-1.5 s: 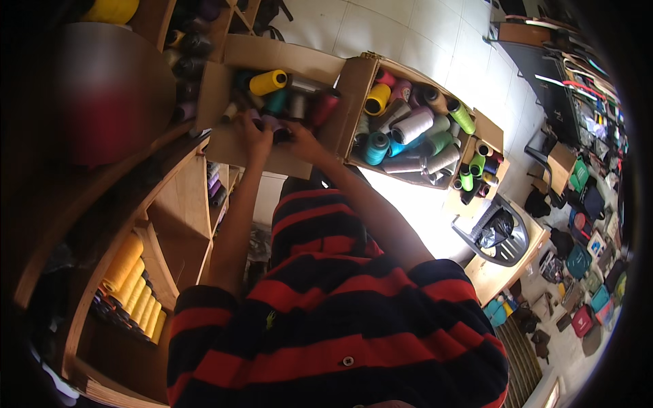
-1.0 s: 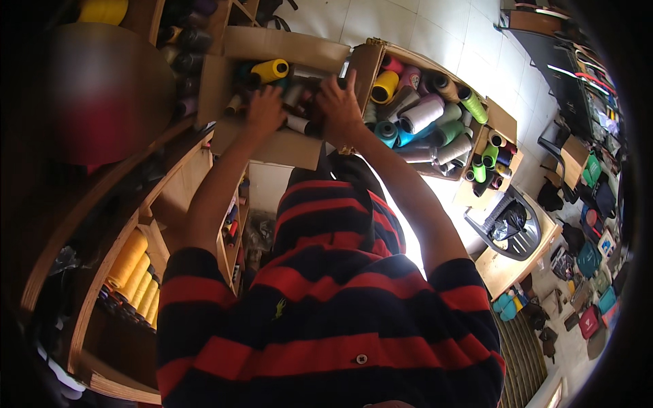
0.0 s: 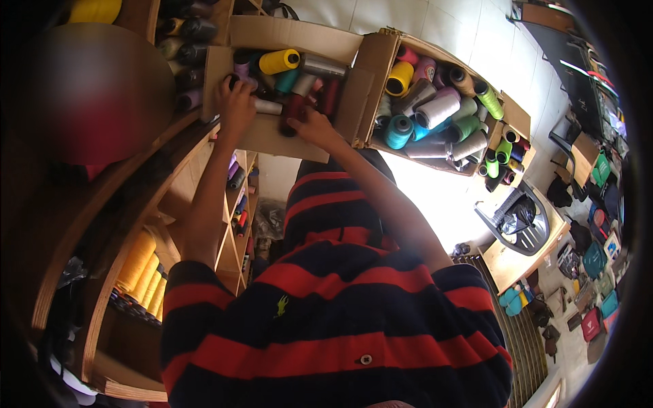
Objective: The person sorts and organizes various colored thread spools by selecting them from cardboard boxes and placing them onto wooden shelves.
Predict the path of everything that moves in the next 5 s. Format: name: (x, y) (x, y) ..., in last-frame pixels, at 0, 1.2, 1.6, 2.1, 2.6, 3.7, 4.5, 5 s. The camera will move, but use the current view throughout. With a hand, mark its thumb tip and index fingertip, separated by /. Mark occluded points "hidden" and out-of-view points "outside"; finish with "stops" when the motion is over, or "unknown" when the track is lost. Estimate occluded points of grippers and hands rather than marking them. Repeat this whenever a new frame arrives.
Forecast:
grey thread spool: (303, 85) (303, 85) (298, 84) (291, 84) (285, 84) (271, 74) stops
teal thread spool: (399, 132) (399, 132) (399, 132) (399, 132) (399, 132) (395, 130) (334, 121) (267, 98)
pale lavender thread spool: (438, 107) (438, 107) (438, 107) (438, 107) (438, 107) (438, 107) (439, 106) (309, 105)
left hand: (247, 97)/(253, 85) (261, 90)/(270, 71) (300, 88)/(310, 76) (302, 88)/(312, 67) (273, 93)/(261, 71) (247, 89)/(237, 88) (335, 121)/(313, 106) (260, 99)/(244, 100)
right hand: (290, 122)/(296, 111) (286, 142)/(283, 130) (295, 149)/(294, 139) (296, 148)/(299, 133) (282, 148)/(277, 132) (391, 144)/(388, 130) (431, 117)/(433, 90) (298, 119)/(311, 115)

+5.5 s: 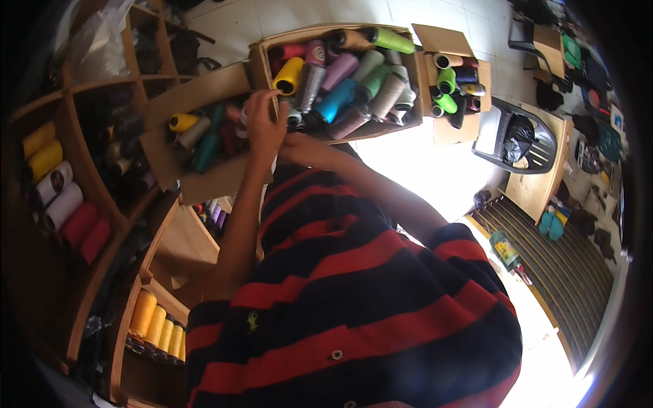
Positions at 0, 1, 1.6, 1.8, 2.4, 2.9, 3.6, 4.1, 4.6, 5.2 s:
bright blue thread spool: (336, 101) (262, 122) hidden hidden hidden (235, 137) (235, 137) (235, 137) (235, 137) hidden
mauve brown thread spool: (349, 122) (275, 147) hidden hidden hidden (254, 139) (254, 139) (254, 139) (254, 139) hidden
beige thread spool: (388, 96) (361, 82) (240, 110) (231, 103) (214, 131) (205, 132) stops
pink thread spool: hidden (374, 100) (374, 100) (374, 100) (374, 100) (374, 100) (374, 100) (370, 96) (224, 116) (230, 125)
pale green thread spool: hidden hidden (401, 81) (401, 81) (401, 81) (401, 81) (401, 81) (395, 86) (397, 99) (264, 138)
left hand: (287, 105)/(279, 92) (293, 137)/(259, 131) (247, 143)/(226, 127) (255, 145)/(234, 130) (222, 141)/(212, 131) (228, 152)/(223, 148) (268, 171)/(263, 168) (369, 114)/(360, 90) (230, 126)/(207, 124) (239, 147)/(215, 132)
right hand: (277, 153)/(272, 152) (374, 91)/(363, 72) (239, 130)/(252, 112) (233, 122)/(246, 106) (228, 147)/(226, 125) (323, 137)/(322, 132) (468, 61)/(463, 64) (400, 87)/(388, 71) (389, 100)/(389, 88) (269, 151)/(274, 130)

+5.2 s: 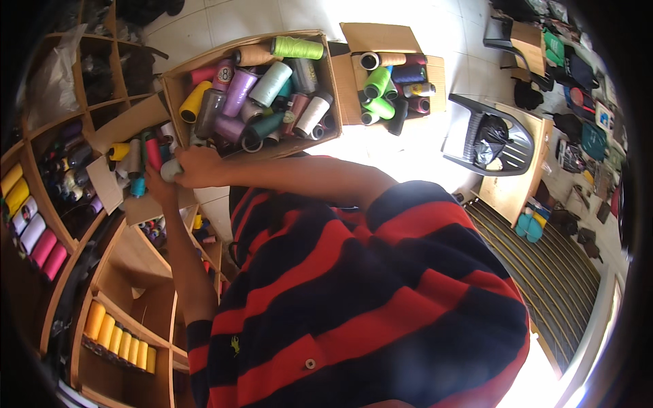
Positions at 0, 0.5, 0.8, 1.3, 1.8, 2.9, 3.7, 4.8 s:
pale green thread spool: (171, 169) (255, 125) (300, 127) (335, 128) (349, 88) (351, 121) (300, 116) (277, 109)
off-white thread spool: (312, 115) (312, 115) (312, 115) (312, 115) (312, 115) (243, 122) (229, 129) hidden
lime green thread spool: (298, 48) (298, 48) (298, 48) (298, 48) (298, 48) (298, 48) (298, 48) (309, 92)
left hand: (170, 171)/(147, 159) (167, 171)/(149, 160) (169, 174)/(149, 162) (235, 129)/(221, 108) (290, 135)/(283, 117) (294, 129)/(293, 103) (278, 129)/(268, 112) (259, 77)/(243, 56)
right hand: (177, 180)/(184, 159) (269, 135)/(265, 112) (315, 133)/(313, 117) (351, 131)/(335, 125) (365, 97)/(352, 97) (369, 121)/(353, 122) (298, 122)/(303, 107) (290, 70)/(299, 60)

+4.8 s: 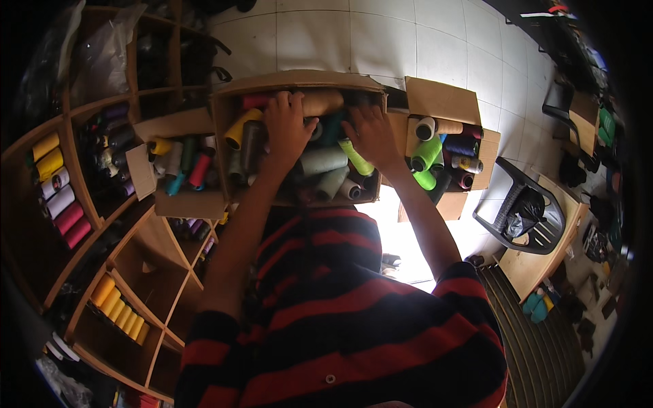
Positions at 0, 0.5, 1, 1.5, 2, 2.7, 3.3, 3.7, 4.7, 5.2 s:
lime green thread spool: (356, 156) (347, 167) stops
tan thread spool: (319, 103) (317, 148) (294, 156) (294, 178) (292, 176) (290, 178) (284, 179) (283, 174) (259, 169) (259, 169)
lilac thread spool: hidden (297, 134) (296, 136) (297, 154) (295, 153) (294, 153) (290, 155) (289, 150) (276, 146) (276, 146)
purple labelled thread spool: hidden (297, 107) (297, 107) (298, 109) (334, 116) (302, 111) stops
silver grey thread spool: hidden hidden hidden hidden hidden hidden (372, 104) (367, 105) (356, 107) (356, 107)
left hand: (313, 120)/(300, 96) (303, 169)/(302, 144) (283, 186)/(288, 147) (286, 203)/(291, 166) (288, 201)/(292, 168) (292, 201)/(293, 169) (296, 199)/(295, 168) (290, 195)/(291, 163) (254, 141)/(244, 126) (261, 166)/(256, 154)
right hand: (344, 124)/(356, 114) (355, 130)/(356, 127) (333, 142)/(318, 132) (330, 132)/(316, 118) (359, 119)/(362, 111) (335, 119)/(331, 99) (370, 105)/(368, 102) (331, 128)/(330, 123) (293, 131)/(300, 110) (295, 122)/(299, 103)

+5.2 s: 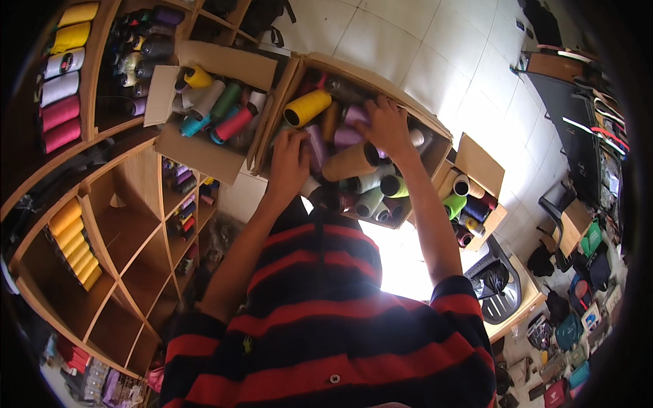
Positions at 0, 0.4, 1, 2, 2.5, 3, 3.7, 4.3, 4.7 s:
tan thread spool: (350, 161) (350, 161) (376, 169) (359, 160) stops
silver grey thread spool: (415, 137) (394, 142) (407, 145) stops
grey-green thread spool: (369, 202) (369, 202) (367, 202) (402, 221) (333, 160) (311, 138) (336, 169) stops
neon green thread spool: (454, 205) (454, 205) (454, 205) (454, 205) (454, 205) (454, 205) (455, 205) (436, 223) (410, 240)
neon green thread spool: (440, 225) (440, 225) (440, 225) (440, 225) (440, 225) (440, 225) (443, 230) (444, 248) (422, 244)
left hand: (308, 149)/(309, 135) (311, 196)/(314, 169) (345, 184)/(364, 167) (383, 202)/(387, 187) (337, 167)/(326, 136) (301, 150)/(289, 122) (437, 217)/(446, 195) (427, 226)/(425, 206) (416, 241)/(413, 223)
right hand: (359, 122)/(370, 107) (398, 139)/(399, 129) (365, 206)/(372, 188) (417, 207)/(406, 190) (398, 214)/(397, 204) (432, 228)/(439, 222) (439, 232)/(451, 224) (456, 236)/(446, 229) (439, 230)/(427, 213)

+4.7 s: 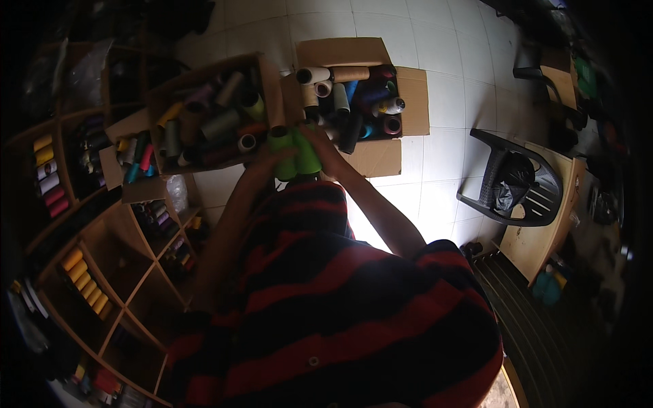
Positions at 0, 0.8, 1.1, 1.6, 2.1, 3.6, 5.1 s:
neon green thread spool: (283, 153) (194, 119) (212, 116) (213, 115) (211, 121) stops
neon green thread spool: (305, 151) (210, 137) (226, 133) (237, 131) (232, 135) stops
white thread spool: (321, 137) (321, 137) (321, 137) (322, 135) (288, 137) (181, 284) (138, 342)
cream thread spool: (309, 95) (309, 95) (309, 95) (309, 95) (309, 95) (214, 222) (154, 307)
left hand: (292, 151)/(293, 141) (220, 143)/(206, 119) (229, 144)/(219, 119) (234, 146)/(230, 120) (298, 149)/(291, 134) (167, 272)/(186, 263) (137, 339)/(140, 345)
right hand: (304, 125)/(298, 122) (357, 142)/(355, 124) (369, 120)/(369, 104) (320, 141)/(319, 124) (299, 126)/(298, 121) (185, 219)/(185, 223) (149, 320)/(142, 312)

